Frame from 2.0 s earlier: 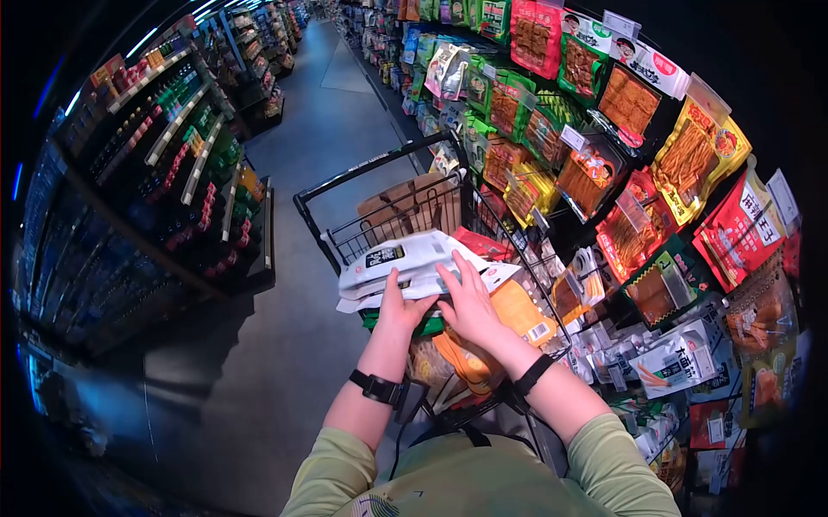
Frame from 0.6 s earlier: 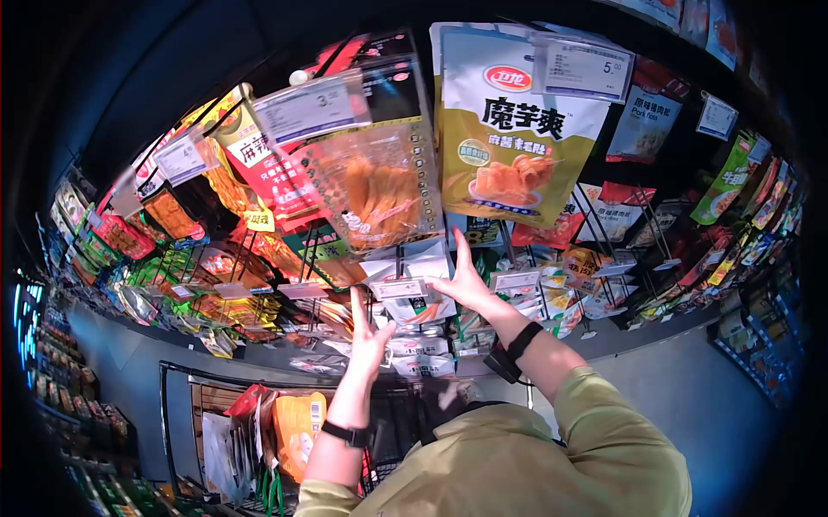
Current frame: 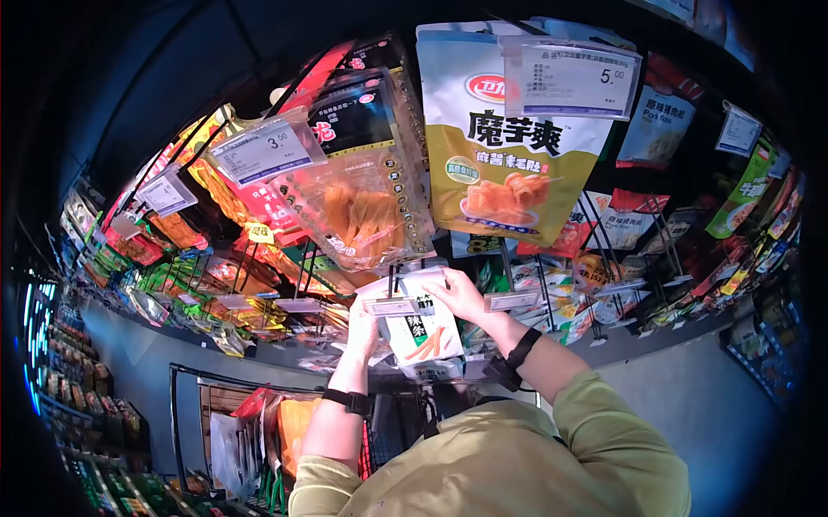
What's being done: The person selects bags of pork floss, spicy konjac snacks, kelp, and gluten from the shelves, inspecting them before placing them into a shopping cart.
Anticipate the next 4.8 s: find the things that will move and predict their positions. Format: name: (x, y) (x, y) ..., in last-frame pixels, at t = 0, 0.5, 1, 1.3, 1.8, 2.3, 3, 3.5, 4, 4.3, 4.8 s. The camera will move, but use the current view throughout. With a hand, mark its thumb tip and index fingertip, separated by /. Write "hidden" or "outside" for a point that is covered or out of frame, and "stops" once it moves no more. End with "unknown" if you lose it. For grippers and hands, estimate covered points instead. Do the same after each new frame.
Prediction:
bunch of white gluten snack bags: (419, 323) (419, 367) (348, 441) (277, 457) (255, 485) (283, 491) (285, 490) (278, 507) (214, 435) (190, 415) (208, 434)
left hand: (380, 299)/(383, 288) (384, 346)/(386, 342) (308, 433)/(312, 423) (276, 483)/(238, 475) (274, 513)/(256, 504) (270, 508)/(275, 499) (272, 509)/(275, 501) outside (208, 482)/(200, 467) (187, 456)/(177, 443) (212, 443)/(214, 437)
right hand: (424, 290)/(421, 280) (426, 335)/(419, 324) (346, 439)/(345, 431) (269, 465)/(270, 461) outside/(255, 515) (277, 498)/(261, 472) (278, 489)/(268, 475) (305, 516)/(272, 482) (241, 463)/(227, 448) (201, 417)/(196, 413) (208, 416)/(199, 407)

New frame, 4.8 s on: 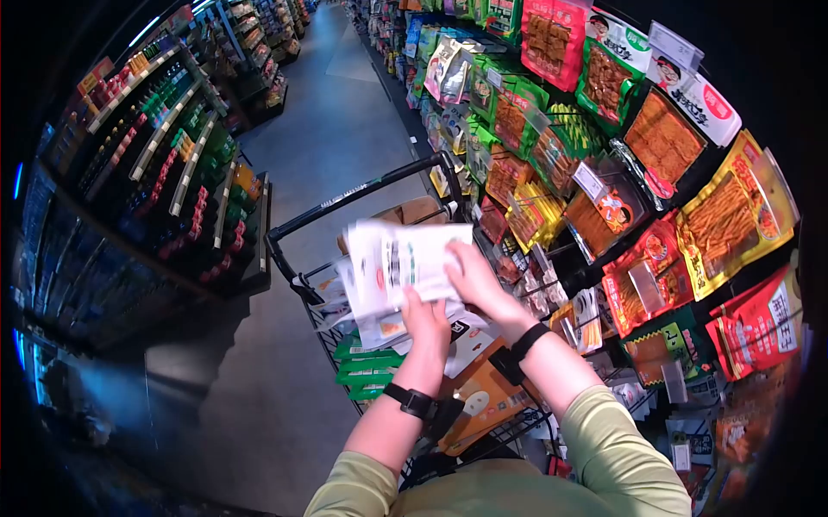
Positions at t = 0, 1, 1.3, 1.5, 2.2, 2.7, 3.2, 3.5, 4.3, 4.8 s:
black wire shopping cart: (408, 304) (402, 326) (401, 321) (393, 313) (381, 285) (374, 275) stops
bunch of white gluten snack bags: (408, 265) (425, 243) stops
bunch of green and white konjac bags: hidden hidden hidden hidden (592, 499) (592, 499) (592, 499) (594, 499) (583, 495) (575, 501)
green and white konjac bag: hidden hidden hidden hidden (587, 505) (587, 505) (587, 505) (589, 504) (578, 500) (566, 511)
left hand: (408, 286)/(412, 279) (358, 409)/(331, 386) (362, 416)/(357, 405) (347, 397)/(346, 394) (387, 416)/(376, 399) (514, 463)/(521, 447) outside/(622, 510) (613, 499)/(636, 487) (617, 497)/(616, 492) (593, 516)/(590, 512)
right hand: (449, 269)/(450, 246) (531, 380)/(537, 351) (523, 394)/(530, 360) (515, 384)/(520, 353) (553, 485)/(553, 480) outside outside outside/(633, 507) (611, 509)/(611, 507) outside

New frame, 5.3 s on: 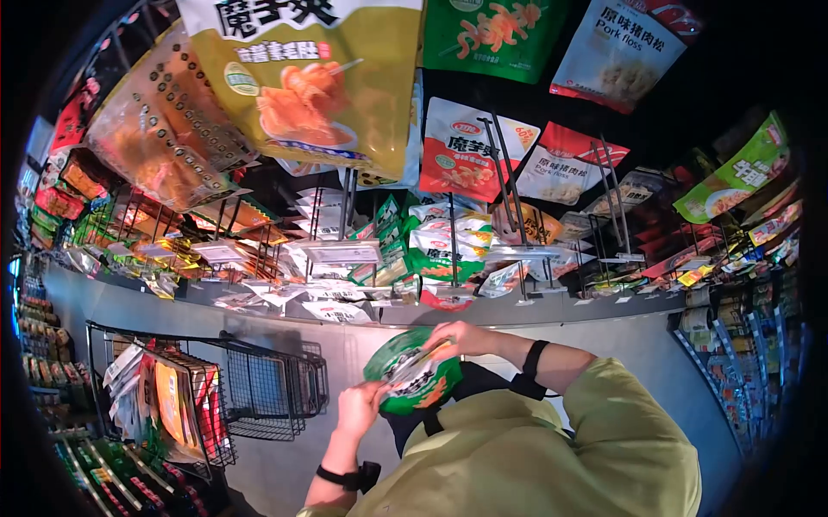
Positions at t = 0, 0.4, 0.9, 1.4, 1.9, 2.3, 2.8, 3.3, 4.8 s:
bunch of green and white konjac bags: (404, 362) (325, 391) (228, 406) (169, 441) (168, 503) (160, 427) (156, 421) (160, 412) (158, 408)
green and white konjac bag: (422, 377) (342, 409) (257, 436) (211, 434) (190, 477) (165, 408) (170, 396) (168, 373) (140, 365)
left hand: (389, 390)/(384, 387) (286, 437)/(284, 434) (194, 471)/(179, 455) (159, 469)/(161, 450) (149, 515)/(147, 501) (166, 453)/(156, 460) (166, 437)/(146, 442) (187, 435)/(155, 418) (163, 397)/(163, 381)
right hand: (438, 361)/(428, 351) (332, 404)/(322, 397) (207, 441)/(194, 438) (148, 436)/(153, 434) (119, 466)/(119, 463) (132, 402)/(135, 395) (148, 401)/(148, 389) (138, 367)/(137, 359) (107, 364)/(102, 348)

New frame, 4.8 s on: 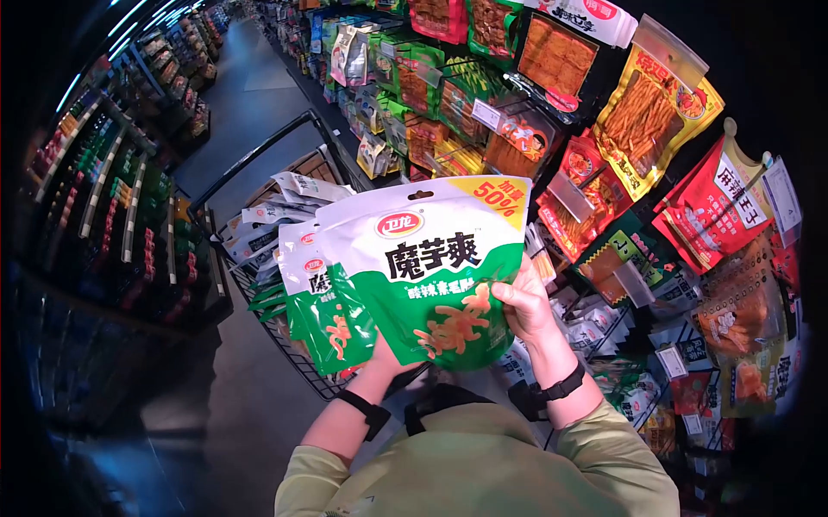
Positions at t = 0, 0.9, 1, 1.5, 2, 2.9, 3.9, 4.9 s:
green and white konjac bag: (433, 278) (410, 322) (418, 336) (518, 397) (652, 467) (661, 506) (655, 495) (611, 482)
left hand: (415, 327)/(413, 303) (377, 370)/(376, 349) (381, 383)/(382, 361) (476, 441)/(479, 410) outside/(628, 486) outside outside outside/(600, 511)
right hand: (495, 287)/(494, 255) (485, 345)/(472, 318) (489, 372)/(481, 337) (573, 462)/(584, 422) (666, 514)/(684, 485) outside/(681, 512) outside/(655, 516) outside/(620, 506)

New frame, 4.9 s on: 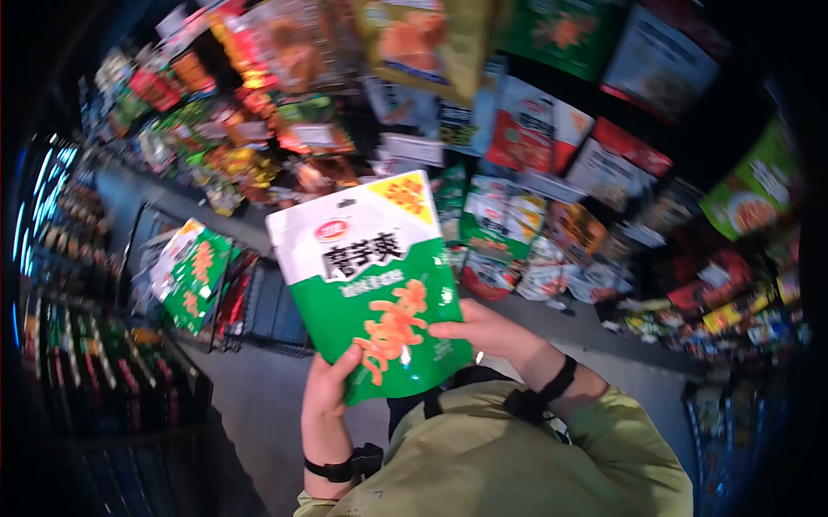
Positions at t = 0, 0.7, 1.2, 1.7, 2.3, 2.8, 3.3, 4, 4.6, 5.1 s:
green and white konjac bag: (375, 287) (236, 307) (164, 325) (140, 316) (173, 325) (181, 326) stops
left hand: (357, 347)/(360, 326) (235, 351)/(240, 331) (171, 363)/(174, 356) (175, 344)/(166, 340) (186, 337)/(173, 333) (171, 317)/(173, 313) (216, 297)/(220, 294) (378, 277)/(381, 274) (472, 228)/(487, 211) (488, 221)/(494, 218)
right hand: (428, 332)/(410, 313) (271, 318)/(271, 313) (177, 326)/(179, 324) (145, 314)/(151, 306) (188, 331)/(198, 321) (227, 295)/(238, 289) (318, 307)/(333, 300) (478, 290)/(483, 287) (527, 225)/(532, 206) (518, 235)/(517, 235)

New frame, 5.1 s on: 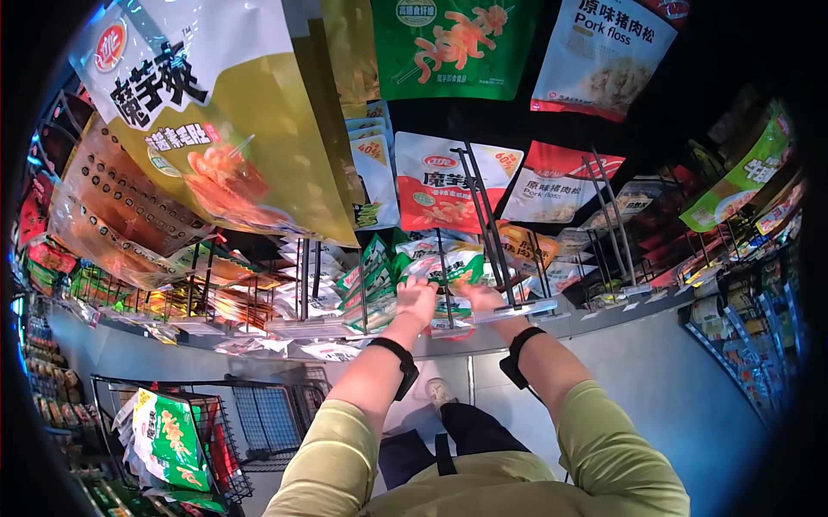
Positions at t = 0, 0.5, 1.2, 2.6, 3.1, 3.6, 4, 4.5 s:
green and white konjac bag: (192, 499) (192, 499) (192, 499) (192, 499) (192, 499) (192, 499) (186, 500) (173, 495)
pair of green and white konjac bags: (442, 274) (448, 332) (381, 448) (128, 493) (139, 453) stops
left hand: (428, 298)/(433, 289) (435, 331)/(433, 328) (345, 477)/(344, 457) unknown
right hand: (466, 298)/(465, 297) (477, 326)/(476, 322) (387, 444)/(380, 441) (125, 513)/(117, 503) (142, 473)/(142, 459) (127, 467)/(125, 467) (143, 508)/(140, 502) outside/(145, 516)

